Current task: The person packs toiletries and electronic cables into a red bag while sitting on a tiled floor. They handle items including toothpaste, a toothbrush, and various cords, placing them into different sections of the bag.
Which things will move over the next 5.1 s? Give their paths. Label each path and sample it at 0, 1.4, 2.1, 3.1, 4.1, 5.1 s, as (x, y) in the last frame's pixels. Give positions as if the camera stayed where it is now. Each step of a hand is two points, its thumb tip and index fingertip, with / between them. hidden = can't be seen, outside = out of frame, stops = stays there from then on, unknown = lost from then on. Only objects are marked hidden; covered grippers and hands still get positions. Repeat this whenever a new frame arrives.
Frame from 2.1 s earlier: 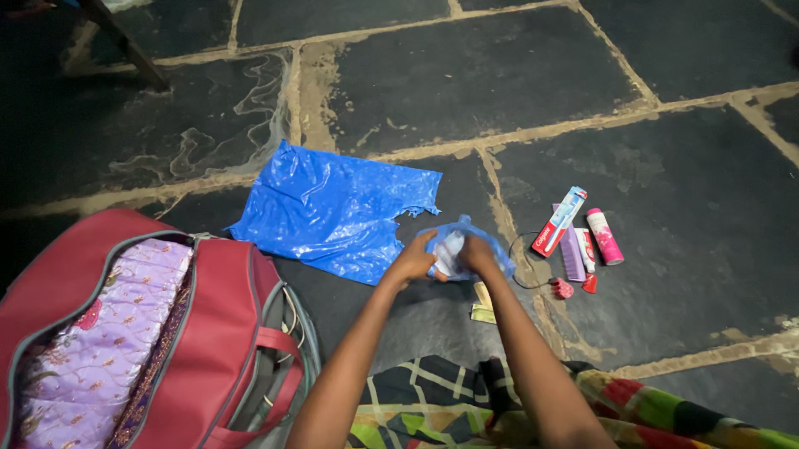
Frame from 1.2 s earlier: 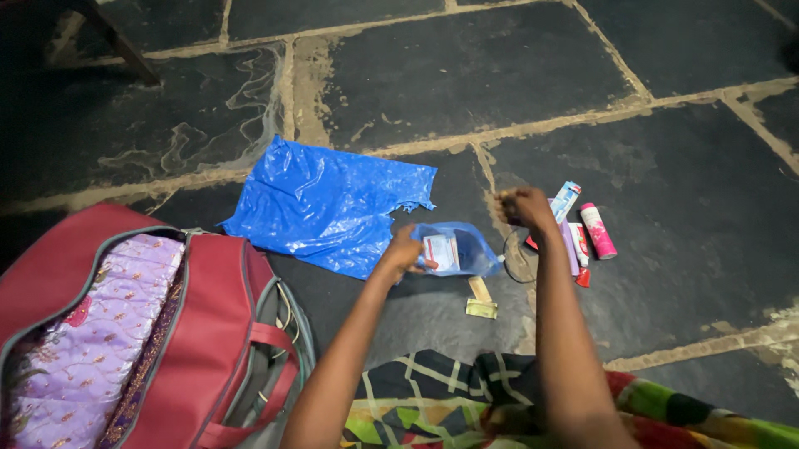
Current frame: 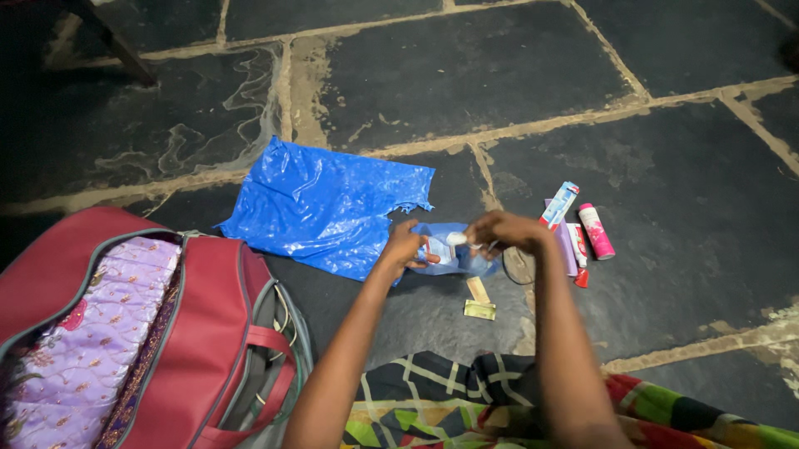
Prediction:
small yellowish sachets: (479, 301) (479, 301) (478, 295) (484, 286) (495, 212) (438, 250)
small coiled white cable: (457, 238) hidden (525, 278) stops
left hand: (424, 240)/(416, 221) (426, 227)/(414, 213) (429, 225)/(417, 212) (427, 223)/(413, 211) (426, 232)/(420, 221) (427, 239)/(424, 228)
right hand: (476, 239)/(469, 241) (485, 270)/(500, 274) (475, 285)/(485, 271) (479, 290)/(495, 287) (491, 220)/(488, 211) (444, 245)/(458, 239)

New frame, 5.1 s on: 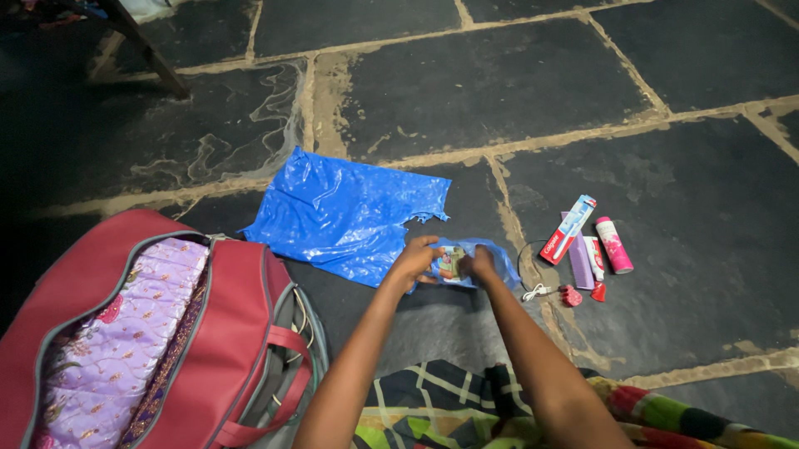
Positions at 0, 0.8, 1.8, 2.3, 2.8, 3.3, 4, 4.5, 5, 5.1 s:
small translucent blue plastic bag: (467, 263) (467, 261) (458, 236) (454, 250) (454, 240) (461, 244) (452, 236) (451, 230) (452, 220) (456, 215)
left hand: (441, 251)/(437, 240) (449, 245)/(431, 225) (471, 224)/(466, 223) (461, 241)/(462, 230) (457, 208)/(454, 192) (456, 190)/(448, 191) (447, 198)/(445, 202) (448, 177)/(450, 192) (434, 166)/(426, 180) (418, 166)/(405, 174)
right hand: (457, 257)/(471, 252) (506, 240)/(505, 231) (464, 227)/(458, 219) (464, 203)/(458, 198) (468, 187)/(467, 180) (470, 187)/(470, 182) (462, 197)/(464, 189) (465, 202)/(475, 178) (472, 183)/(474, 177) (488, 178)/(491, 173)

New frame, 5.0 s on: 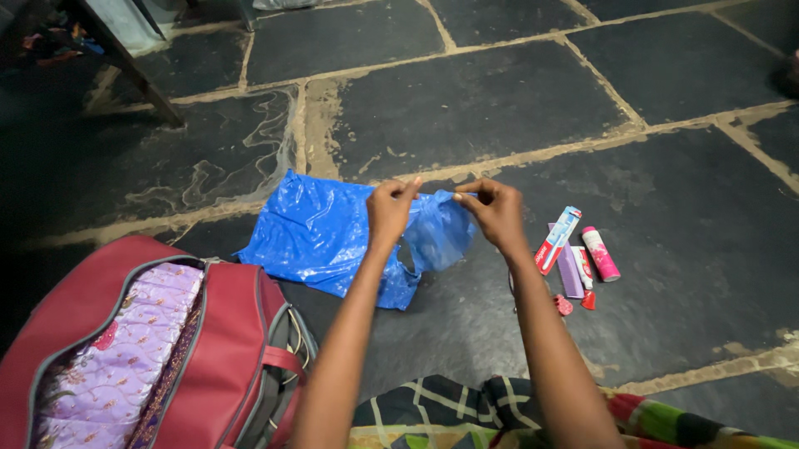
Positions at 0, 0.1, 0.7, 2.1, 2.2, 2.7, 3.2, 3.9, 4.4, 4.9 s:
small translucent blue plastic bag: (439, 232) (443, 228) (435, 234) (443, 222) (445, 221) (421, 219) (372, 236) (323, 291) (260, 326) (254, 327)
left hand: (419, 180)/(413, 194) (404, 181)/(392, 189) (425, 216)/(414, 225) (441, 203)/(437, 188) (440, 201)/(434, 189) (409, 190)/(404, 188) (364, 208)/(369, 211) (296, 258)/(302, 252) (230, 298)/(224, 288) (206, 357)/(164, 334)
right hand: (456, 196)/(459, 189) (472, 191)/(475, 186) (478, 187)/(473, 189) (453, 170)/(457, 170) (459, 166)/(463, 165) (426, 174)/(443, 158) (377, 207)/(375, 198) (301, 260)/(306, 250) (236, 293)/(241, 280) (246, 307)/(239, 288)

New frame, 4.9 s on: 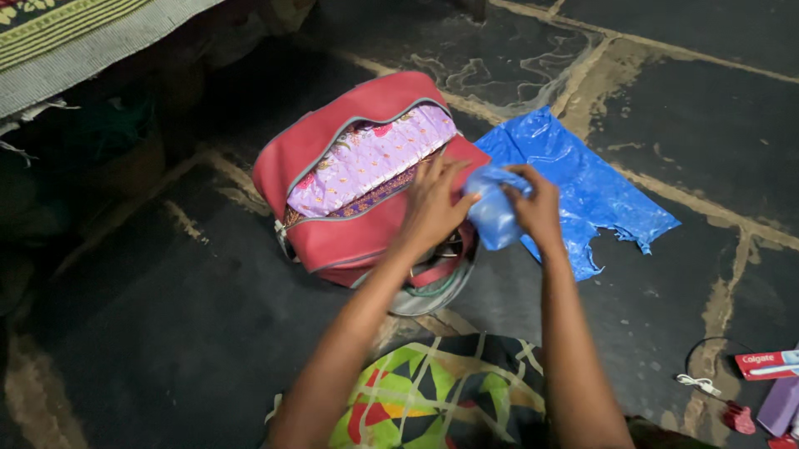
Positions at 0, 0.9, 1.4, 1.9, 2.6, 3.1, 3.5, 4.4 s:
small translucent blue plastic bag: (494, 207) (516, 282) (480, 255) (478, 284) (468, 249) (472, 296) (489, 284) (443, 250)
left hand: (476, 197)/(467, 162) (389, 183)/(379, 189) (396, 198)/(378, 190) (396, 206)/(365, 185) (421, 250)/(421, 237) (418, 236)/(419, 223) stops
right hand: (503, 189)/(507, 173) (499, 244)/(505, 253) (462, 227)/(471, 214) (461, 252)/(466, 257) (454, 219)/(455, 226) (457, 261)/(472, 266) (476, 243)/(476, 260) (436, 267)/(449, 250)

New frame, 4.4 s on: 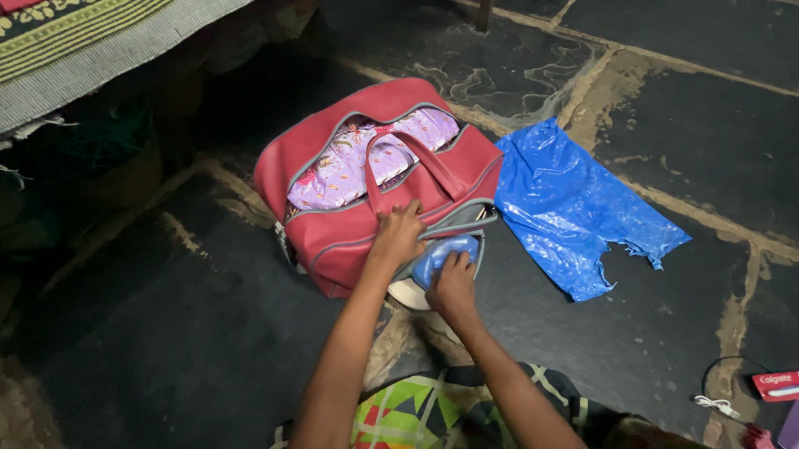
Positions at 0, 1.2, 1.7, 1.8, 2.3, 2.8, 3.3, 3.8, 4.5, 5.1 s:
small translucent blue plastic bag: (444, 258) (445, 258) (445, 258) (444, 260) (449, 260) (454, 261) (461, 262) (461, 262) hidden hidden
left hand: (423, 245)/(424, 230) (423, 251)/(423, 237) (419, 254)/(423, 241) (423, 252)/(423, 240) (429, 287)/(442, 261) (420, 261)/(425, 248) (425, 264)/(436, 254) (440, 274)/(449, 252) (467, 263)/(457, 248) (456, 270)/(470, 243)
right hand: (436, 275)/(450, 259) (434, 279)/(459, 250) (446, 261)/(464, 236) (442, 267)/(467, 240) (429, 288)/(441, 261) (435, 282)/(447, 255) (488, 250)/(492, 237) (480, 239)/(487, 238) (483, 245)/(487, 245) (485, 240)/(483, 243)

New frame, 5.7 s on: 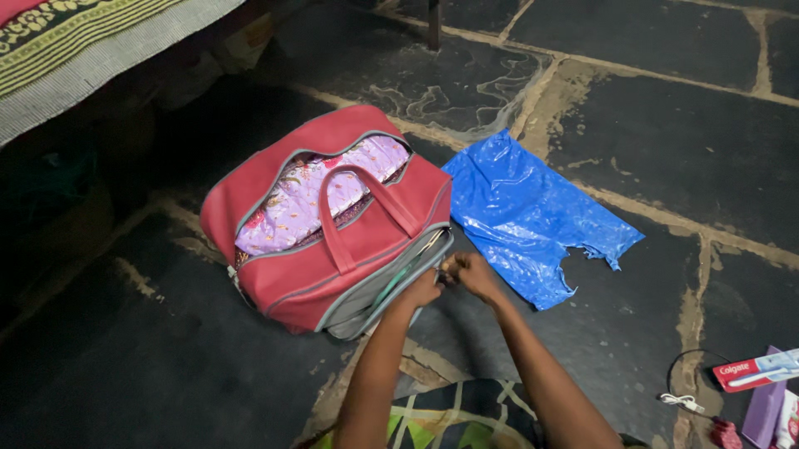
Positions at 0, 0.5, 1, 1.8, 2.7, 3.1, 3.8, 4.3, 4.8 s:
red duffel bag with grey pockets: (328, 223) (328, 224) (331, 216) (330, 220) (331, 220) (333, 219) (333, 224) (325, 222) (310, 214)
left hand: (444, 286)/(437, 253) (415, 290)/(419, 269) (421, 304)/(414, 277) (412, 281)/(409, 270) (389, 314)/(385, 314) (359, 332)/(354, 335) (347, 332)/(342, 331) (395, 286)/(397, 285) (428, 281)/(422, 266)
right hand: (451, 267)/(446, 270) (440, 268)/(438, 273) (429, 272)/(429, 277) (422, 272)/(420, 272) (428, 276)/(419, 260) (430, 278)/(427, 265) (436, 279)/(429, 273) (445, 293)/(435, 286) (493, 276)/(488, 270)

